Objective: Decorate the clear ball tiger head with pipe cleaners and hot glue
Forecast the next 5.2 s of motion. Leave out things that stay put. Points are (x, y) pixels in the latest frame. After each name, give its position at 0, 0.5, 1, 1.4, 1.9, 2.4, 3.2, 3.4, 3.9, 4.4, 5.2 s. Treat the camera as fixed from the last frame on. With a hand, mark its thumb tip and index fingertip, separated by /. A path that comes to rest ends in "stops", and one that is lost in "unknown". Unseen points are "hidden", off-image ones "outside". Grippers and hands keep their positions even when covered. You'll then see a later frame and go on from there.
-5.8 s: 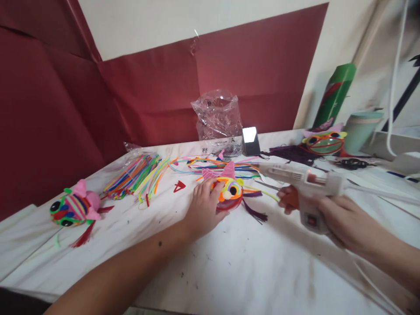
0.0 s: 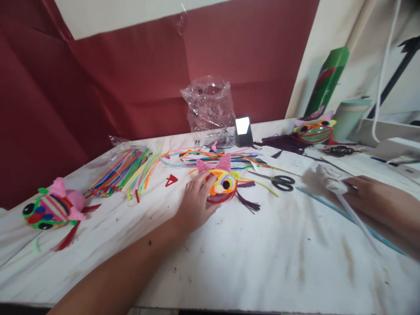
left hand: (217, 200)/(217, 178) (218, 201)/(218, 178) (220, 202)/(219, 178) (218, 201)/(218, 178) (220, 201)/(221, 179) (220, 201)/(220, 180) (218, 201)/(219, 179) (217, 201)/(217, 178) (186, 170)/(198, 181) (194, 177)/(200, 180) (200, 203)/(201, 204)
right hand: (337, 191)/(339, 191) (289, 217)/(290, 222) (244, 227)/(245, 237) (239, 188)/(240, 194) (233, 187)/(234, 191) (236, 188)/(234, 191) (242, 183)/(239, 185) (240, 182)/(240, 178) (230, 196)/(226, 185) (230, 194)/(226, 184) (239, 184)/(240, 181)

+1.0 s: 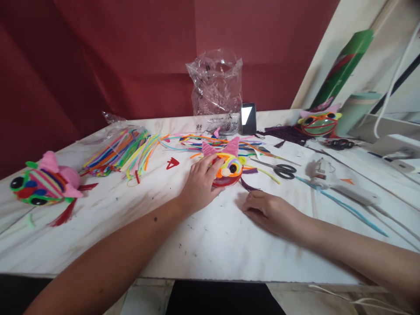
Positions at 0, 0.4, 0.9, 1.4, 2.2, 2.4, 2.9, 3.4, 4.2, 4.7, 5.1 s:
left hand: (223, 185)/(225, 161) (222, 184)/(225, 161) (224, 184)/(228, 162) (224, 184)/(227, 163) (222, 185)/(226, 162) (221, 184)/(224, 161) (191, 151)/(201, 165) (198, 159)/(203, 164) (202, 186)/(203, 187) (215, 194)/(213, 201) unknown
right hand: (247, 209)/(247, 218) (247, 172)/(247, 177) (240, 170)/(241, 174) (243, 171)/(241, 174) (249, 166)/(246, 168) (246, 166)/(246, 163) (235, 179)/(231, 169) (235, 178)/(231, 168) (243, 169)/(245, 166) (251, 164)/(251, 162) (248, 180)/(243, 182)

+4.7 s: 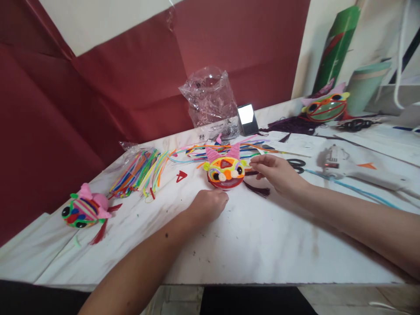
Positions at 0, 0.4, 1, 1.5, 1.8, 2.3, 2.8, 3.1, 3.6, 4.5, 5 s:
right hand: (251, 166)/(252, 164) (246, 183)/(243, 186) (241, 199)/(240, 205) (240, 197)/(238, 203) (239, 196)/(238, 203) (241, 197)/(238, 205) (241, 199)/(241, 207) (240, 196)/(241, 204) (240, 199)/(244, 208) (241, 199)/(242, 204) (245, 187)/(247, 193)

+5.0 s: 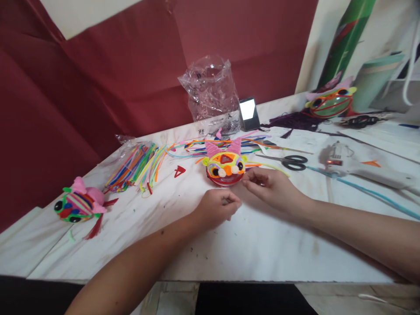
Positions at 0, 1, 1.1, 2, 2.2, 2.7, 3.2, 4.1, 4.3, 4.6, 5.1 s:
left hand: (238, 206)/(239, 208) (239, 189)/(231, 193) (238, 188)/(230, 192) (240, 192)/(231, 190) (239, 193)/(232, 191) (231, 199)/(233, 200) (228, 200)/(229, 205) (228, 197)/(229, 203) (233, 196)/(238, 195) (231, 192)/(236, 193) (230, 193)/(234, 193)
right hand: (245, 184)/(247, 190) (245, 187)/(246, 194) (244, 189)/(244, 194) (243, 196)/(238, 201) (242, 195)/(238, 201) (242, 196)/(240, 202) (240, 198)/(238, 203) (235, 193)/(241, 195) (234, 195)/(240, 198) (234, 195)/(236, 200) (234, 194)/(235, 199)

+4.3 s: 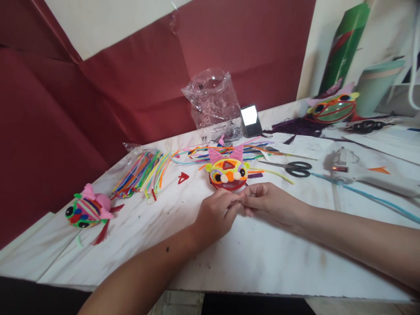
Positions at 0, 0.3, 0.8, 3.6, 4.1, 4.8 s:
white hot glue gun: (358, 170) (358, 170) (358, 170) (302, 164) (309, 168) (309, 169)
left hand: (235, 203)/(241, 202) (233, 199)/(239, 200) (233, 200)/(237, 200) (204, 183)/(201, 192) (198, 176)/(198, 180) (226, 190)/(214, 168)
right hand: (236, 202)/(243, 205) (236, 203)/(238, 207) (237, 201)/(238, 206) (295, 176)/(302, 180) (299, 183)/(294, 178) (298, 175)/(289, 182)

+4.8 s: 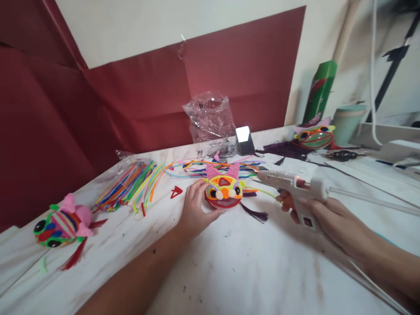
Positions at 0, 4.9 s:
orange and yellow tiger head ball with pink ears and purple tassel: (223, 191) (235, 191)
left hand: (222, 208)/(211, 185) (238, 207)/(236, 190)

